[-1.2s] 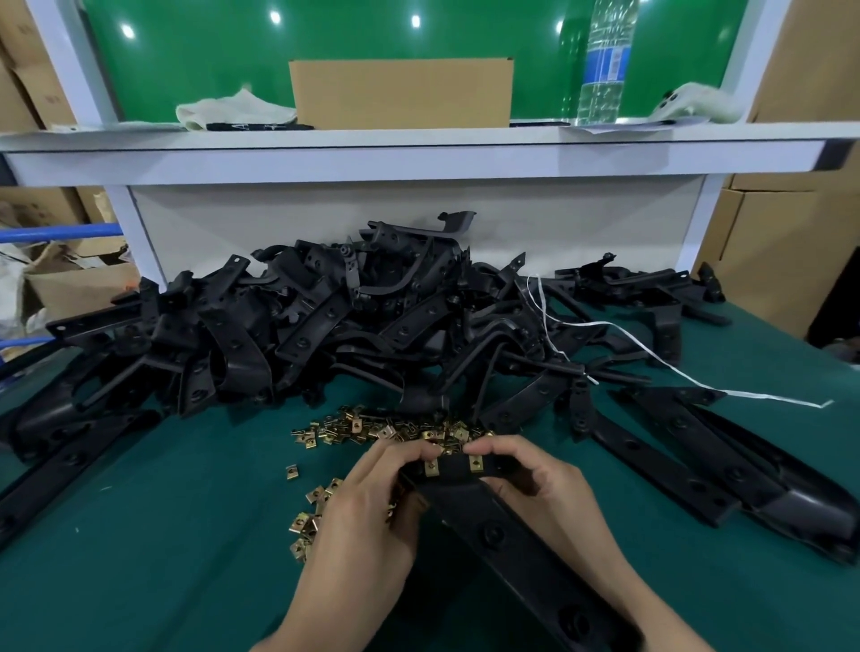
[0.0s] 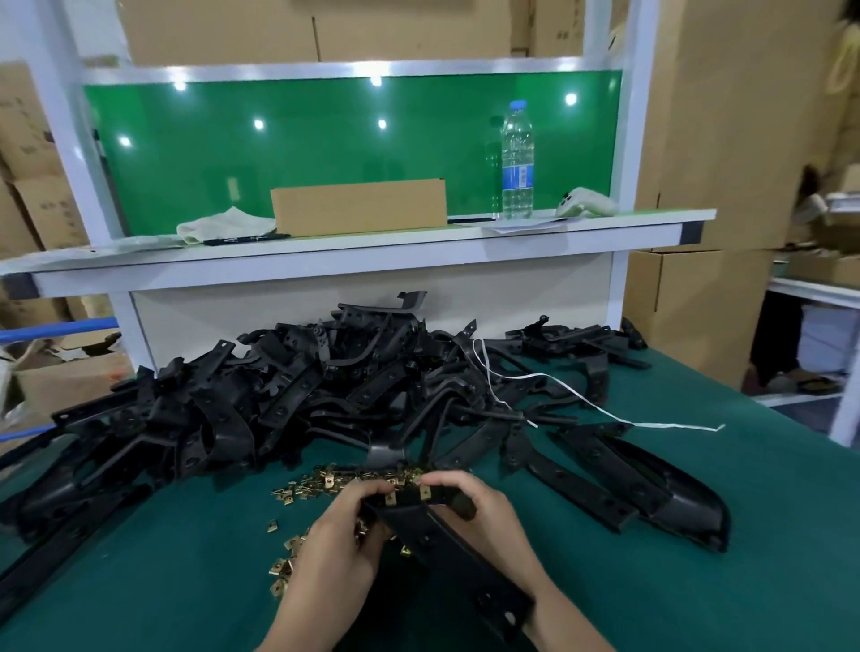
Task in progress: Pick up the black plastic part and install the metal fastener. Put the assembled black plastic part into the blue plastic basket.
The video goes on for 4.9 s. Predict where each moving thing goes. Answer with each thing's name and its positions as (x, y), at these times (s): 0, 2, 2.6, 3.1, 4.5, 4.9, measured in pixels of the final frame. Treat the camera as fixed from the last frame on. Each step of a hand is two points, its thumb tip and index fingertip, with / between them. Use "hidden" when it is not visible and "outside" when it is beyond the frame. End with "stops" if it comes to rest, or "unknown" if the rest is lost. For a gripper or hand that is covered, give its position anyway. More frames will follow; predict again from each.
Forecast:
angled black plastic part: hidden hidden hidden hidden (473, 476) (430, 488)
left hand: (386, 528)/(400, 493) (491, 565)/(459, 523) (370, 558)/(338, 489) (193, 468)/(188, 446) (411, 572)/(413, 509) (363, 517)/(368, 486)
right hand: (427, 511)/(418, 483) (552, 570)/(559, 507) (384, 527)/(399, 479) (410, 508)/(395, 501) (464, 441)/(450, 442) (412, 457)/(397, 463)

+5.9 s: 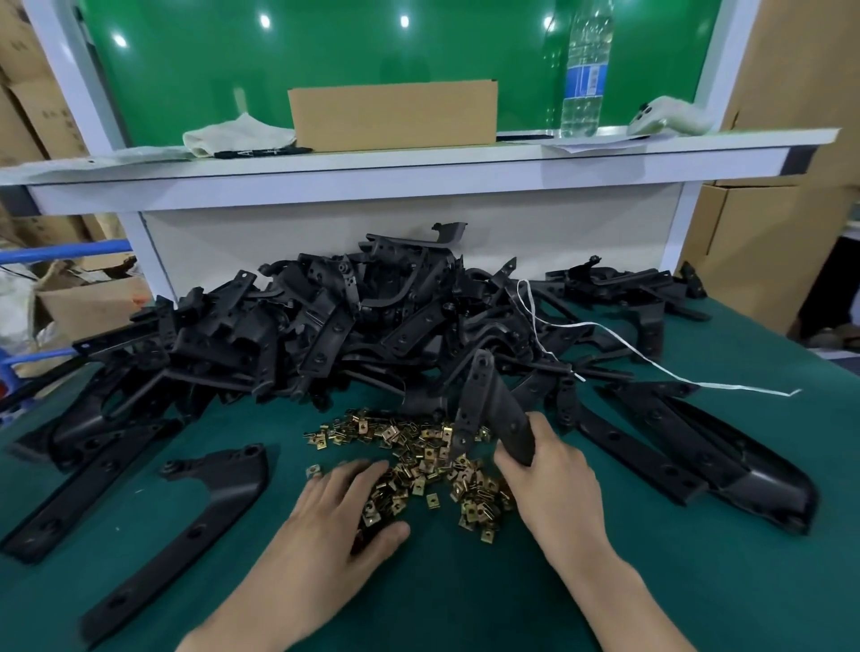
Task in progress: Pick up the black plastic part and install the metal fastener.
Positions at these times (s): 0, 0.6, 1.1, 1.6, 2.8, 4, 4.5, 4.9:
angled black plastic part: (500, 407) (499, 409) (486, 419) (481, 424) (482, 423) (479, 424) stops
brass clip fastener: hidden hidden hidden hidden (384, 439) (389, 427) (406, 441) (422, 451)
left hand: (401, 525)/(388, 450) (426, 470)/(405, 423) (404, 465)/(388, 461) (392, 453)/(386, 457) (395, 455)/(378, 395) (375, 426)/(388, 432) (395, 434)/(410, 445) (412, 443)/(418, 461)
right hand: (496, 444)/(510, 436) (496, 448)/(511, 446) (488, 454)/(506, 453) (483, 457)/(500, 451) (479, 460)/(500, 454) (477, 461)/(497, 454) stops

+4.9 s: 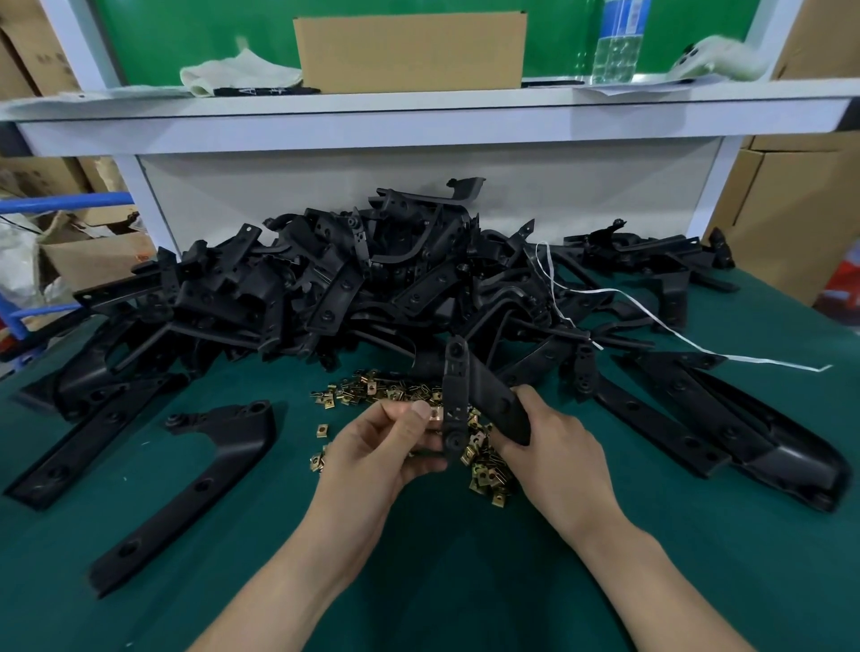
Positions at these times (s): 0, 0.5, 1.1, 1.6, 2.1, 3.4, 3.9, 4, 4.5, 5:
angled black plastic part: (488, 394) (489, 395) (485, 391) (471, 396) (466, 396) (470, 396) (477, 393) (478, 393) (477, 393) (497, 386)
brass clip fastener: (435, 413) (439, 416) (446, 418) (426, 424) (424, 426) (428, 418) (438, 407) (438, 408) (436, 410) (461, 392)
left hand: (425, 404)/(430, 424) (430, 411)/(438, 428) (440, 415)/(448, 422) (464, 435)/(445, 450) (455, 433)/(439, 465) (450, 421)/(425, 459) (465, 430)/(430, 408) (465, 429)/(431, 413) (456, 428)/(430, 423) (446, 468)/(411, 399)
right hand: (487, 428)/(506, 420) (485, 427)/(504, 414) (487, 424)/(506, 414) (469, 437)/(495, 422) (466, 441)/(490, 421) (470, 435)/(490, 423) (473, 431)/(490, 421) (472, 432)/(490, 419) (475, 434)/(493, 417) (490, 426)/(504, 424)

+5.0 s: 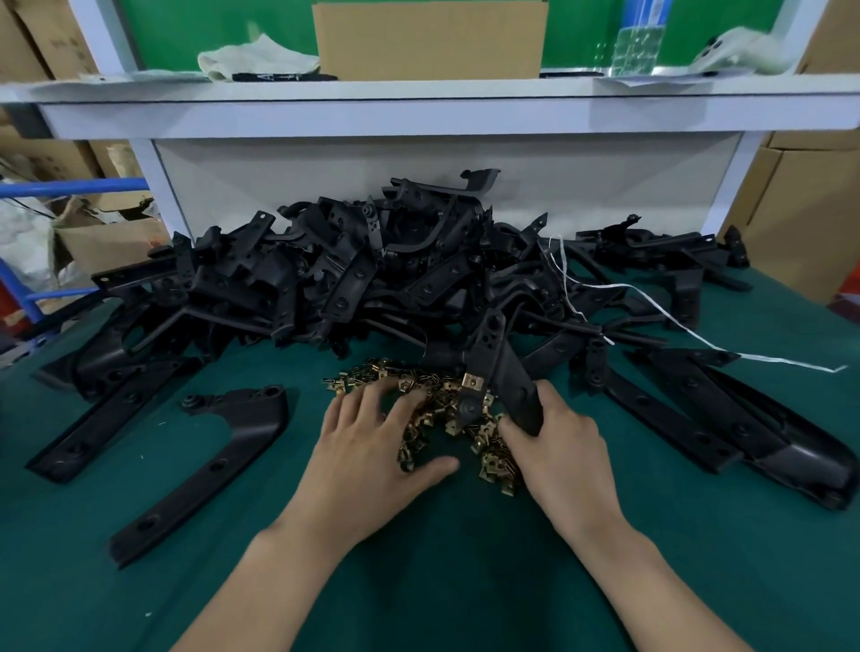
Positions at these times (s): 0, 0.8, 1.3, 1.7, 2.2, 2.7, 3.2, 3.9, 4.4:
brass clip fastener: (473, 382) (463, 391) (459, 396) (458, 397) (457, 399) (457, 398) stops
left hand: (458, 455)/(423, 387) (430, 437)/(428, 425) (405, 409)/(402, 405) (409, 401)/(400, 398) (413, 409)/(414, 406) (412, 402)/(409, 404) (425, 401)/(430, 381) (401, 380)/(416, 364) (414, 388)/(418, 374)

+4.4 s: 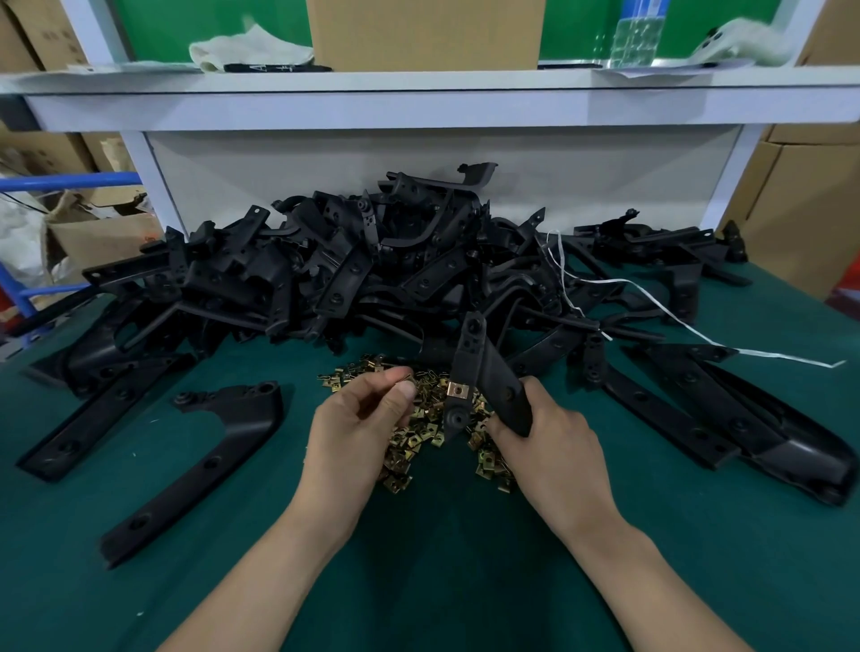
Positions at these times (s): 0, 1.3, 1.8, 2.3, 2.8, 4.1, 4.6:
angled black plastic part: (497, 376) (520, 347) (524, 344) (522, 345) (521, 348) (510, 357) (543, 341)
brass clip fastener: (458, 390) (553, 335) (573, 328) (575, 326) (583, 329) (568, 336) (597, 332)
brass clip fastener: (410, 382) (459, 414) (463, 407) (464, 406) (466, 409) (465, 411) (419, 386)
left hand: (410, 385)/(413, 370) (467, 431)/(454, 425) (460, 418)/(463, 418) (451, 415)/(466, 405) (451, 415)/(467, 407) (455, 415)/(470, 428) (412, 380)/(422, 398)
right hand: (486, 416)/(510, 408) (470, 406)/(464, 395) (476, 400)/(460, 383) (476, 400)/(458, 384) (477, 399)/(455, 387) (469, 402)/(465, 438) (495, 377)/(488, 405)

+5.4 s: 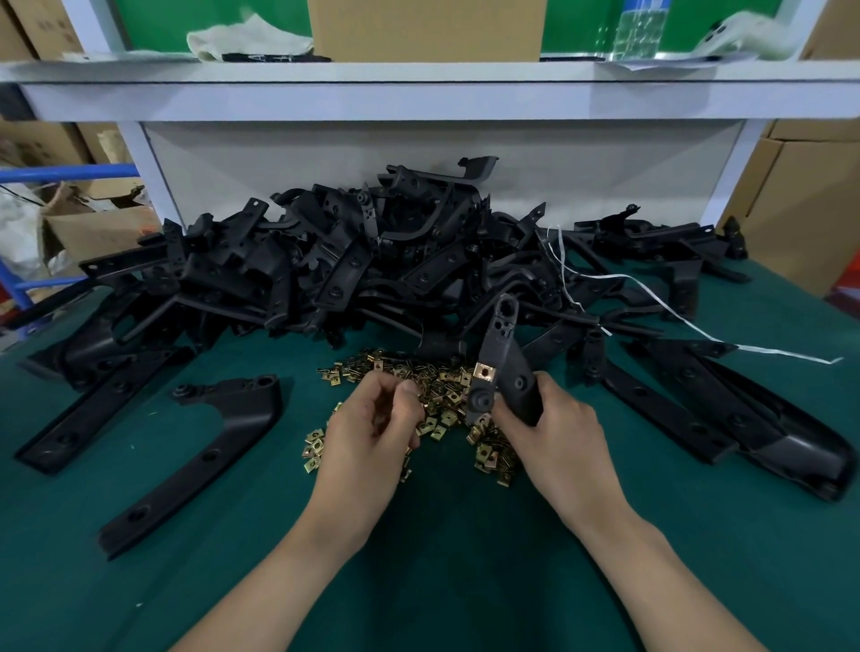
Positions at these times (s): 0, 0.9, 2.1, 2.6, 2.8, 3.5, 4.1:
angled black plastic part: (515, 366) (503, 370) (511, 365) (511, 365) (513, 364) (507, 367) (486, 384)
brass clip fastener: (484, 372) (467, 382) (475, 373) (475, 373) (478, 371) (472, 375) (449, 395)
brass clip fastener: (407, 384) (415, 376) (412, 375) (405, 371) (411, 375) (425, 385) (415, 374)
left hand: (409, 382)/(418, 414) (411, 379)/(418, 365) (399, 368)/(415, 384) (398, 374)/(415, 370) (406, 381)/(416, 361) (416, 387)/(431, 363) (405, 377)/(414, 362)
right hand: (490, 398)/(512, 414) (490, 402)/(509, 373) (498, 397)/(515, 375) (499, 398)/(515, 375) (499, 398)/(514, 377) (489, 399)/(508, 382) (481, 413)/(497, 390)

